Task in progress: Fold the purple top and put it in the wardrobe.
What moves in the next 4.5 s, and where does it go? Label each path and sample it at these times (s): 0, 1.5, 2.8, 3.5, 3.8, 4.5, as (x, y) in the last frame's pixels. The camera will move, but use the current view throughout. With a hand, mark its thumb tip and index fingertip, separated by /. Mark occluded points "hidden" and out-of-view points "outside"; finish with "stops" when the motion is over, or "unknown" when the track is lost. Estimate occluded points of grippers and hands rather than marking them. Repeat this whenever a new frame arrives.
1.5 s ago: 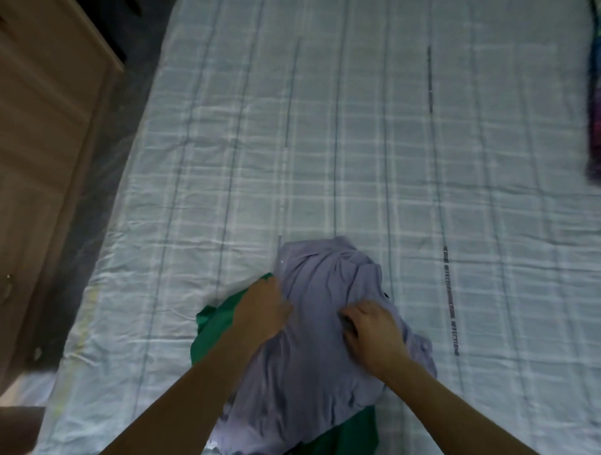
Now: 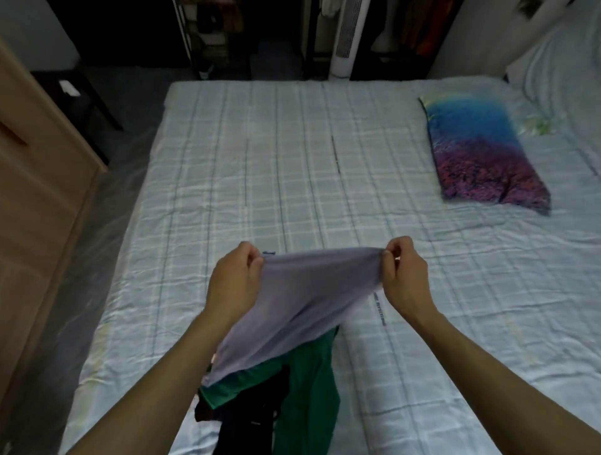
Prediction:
purple polo top: (300, 300) (516, 426) (421, 345) (479, 358) (542, 380) outside
left hand: (258, 257)/(257, 265) (475, 360)/(454, 341) outside (421, 383)/(427, 382) (428, 354)/(449, 354) (428, 194)/(457, 152)
right hand: (390, 252)/(386, 255) (565, 367)/(561, 341) (494, 415)/(479, 386) (523, 350)/(519, 354) (586, 323)/(580, 329) outside

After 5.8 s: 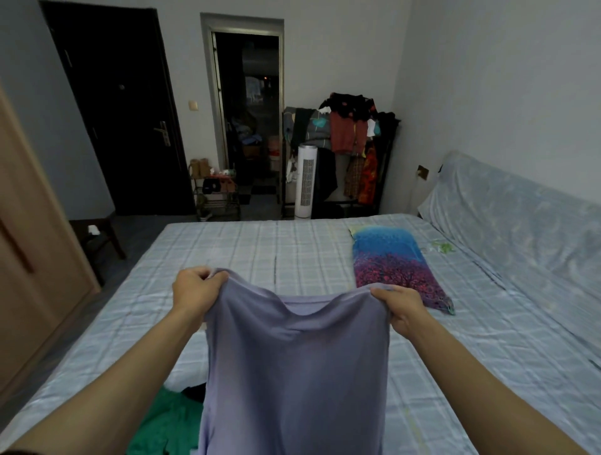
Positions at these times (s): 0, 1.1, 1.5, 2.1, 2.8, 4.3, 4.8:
purple polo top: (297, 385) (298, 424) (301, 441) (294, 450) (295, 444) (313, 375) (287, 318)
left hand: (223, 274)/(219, 286) (265, 308)/(250, 321) (305, 318)/(307, 325) (283, 354)/(291, 320) (286, 375)/(276, 342) (244, 262)/(247, 264) (234, 166)/(238, 168)
right hand: (369, 293)/(370, 289) (334, 313)/(336, 319) (304, 318)/(304, 311) (315, 329)/(307, 320) (326, 315)/(318, 304) (381, 261)/(375, 253) (382, 190)/(378, 185)

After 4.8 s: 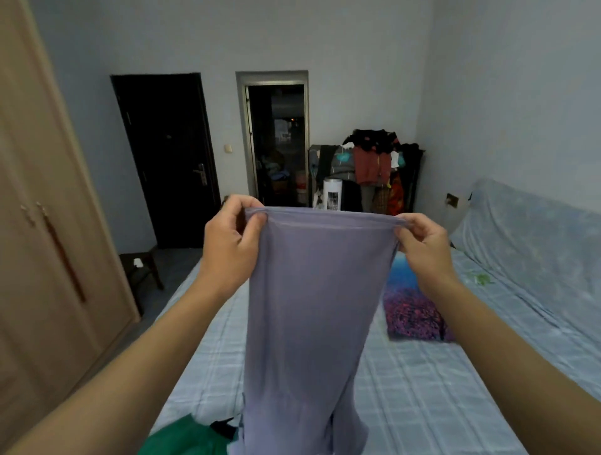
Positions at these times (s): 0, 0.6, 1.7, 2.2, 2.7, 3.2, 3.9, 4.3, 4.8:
purple polo top: (308, 347) (319, 378) (345, 361) (336, 326) (319, 288) (350, 427) outside outside outside
left hand: (261, 211)/(264, 213) (264, 238)/(271, 236) (307, 266)/(302, 265) (287, 226)/(289, 226) (277, 212)/(281, 213) (298, 422)/(297, 426) outside outside outside
right hand: (397, 225)/(392, 222) (423, 251)/(419, 247) (447, 262)/(431, 254) (383, 224)/(379, 220) (397, 214)/(393, 208) (447, 417)/(439, 415) outside outside outside

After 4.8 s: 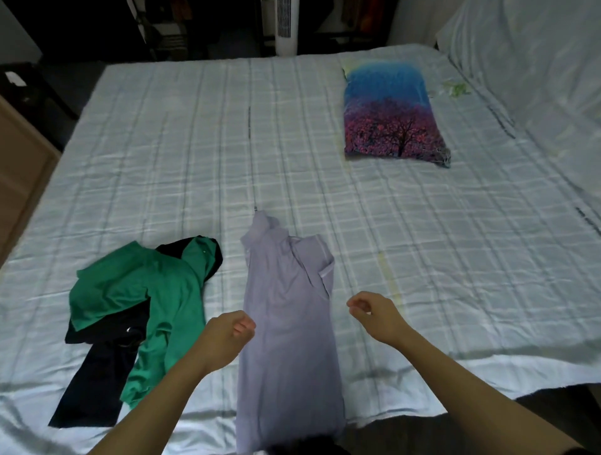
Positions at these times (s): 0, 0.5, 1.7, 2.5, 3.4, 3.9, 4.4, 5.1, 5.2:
purple polo top: (289, 338) (289, 338) (292, 299) (296, 299) (300, 295) stops
left hand: (249, 332)/(254, 332) (265, 264)/(266, 265) (279, 278)/(283, 246) (293, 273)/(296, 250) (301, 258)/(300, 252) (301, 257)/(301, 251) (313, 250)/(314, 243) stops
right hand: (351, 308)/(349, 309) (336, 268)/(334, 265) (336, 244)/(339, 248) (309, 266)/(311, 264) (328, 243)/(328, 243) (330, 254)/(330, 243) (362, 250)/(355, 247) (330, 273)/(329, 270) (333, 269)/(333, 267)

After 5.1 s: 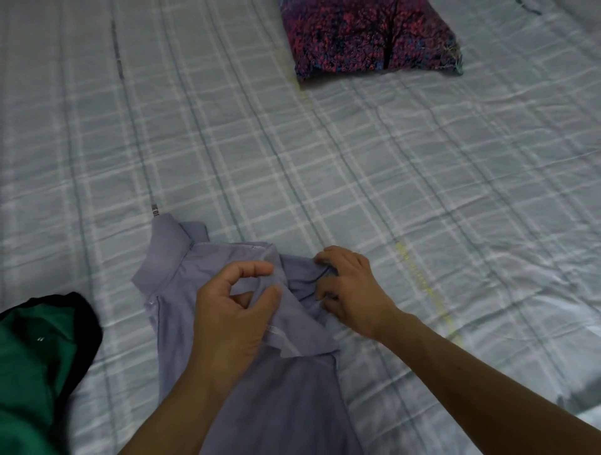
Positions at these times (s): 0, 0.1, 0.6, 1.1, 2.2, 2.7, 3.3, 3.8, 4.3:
purple polo top: (268, 380) (267, 383) (283, 394) (290, 393) (249, 350) (283, 393) (226, 440) (227, 409) (235, 361)
left hand: (278, 284)/(276, 273) (276, 285)/(274, 274) (320, 273)/(321, 258) (326, 279)/(326, 262) (313, 316)/(332, 307) (289, 375)/(277, 311) (184, 334)/(192, 319) (180, 328)/(185, 312) (168, 264)/(155, 254)
right hand: (323, 306)/(319, 301) (326, 301)/(325, 297) (360, 285)/(382, 281) (377, 301)/(375, 289) (350, 296)/(384, 278) (356, 292)/(361, 295) (259, 376)/(244, 341) (262, 348)/(258, 320) (250, 275)/(251, 246)

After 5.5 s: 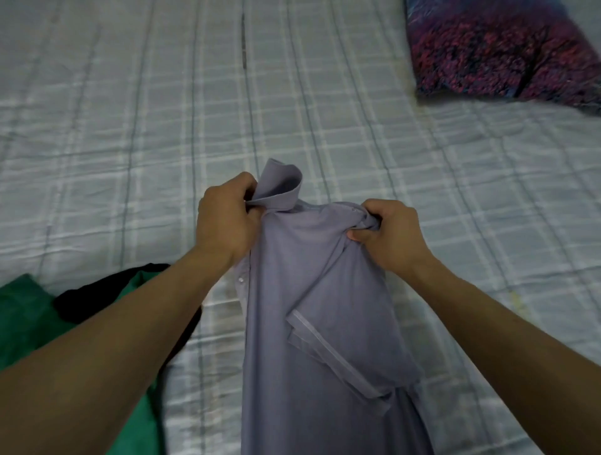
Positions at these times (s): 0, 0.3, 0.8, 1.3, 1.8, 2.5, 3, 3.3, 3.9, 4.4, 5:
purple polo top: (319, 356) (319, 305) (319, 283) (330, 338) (335, 389) (336, 387) (332, 397) (332, 397) (337, 402) (340, 442) (338, 434)
left hand: (254, 206)/(254, 204) (244, 136)/(239, 137) (252, 145)/(248, 150) (266, 256)/(277, 239) outside outside (279, 364)/(276, 357) (285, 317)/(281, 290) (269, 313)/(271, 309) outside/(276, 444) outside
right hand: (354, 236)/(362, 234) (349, 165)/(358, 159) (337, 162)/(341, 155) (371, 245)/(368, 237) (411, 441)/(402, 439) outside (373, 368)/(369, 342) (349, 326)/(356, 278) (361, 306)/(369, 296) (415, 428)/(402, 408) outside

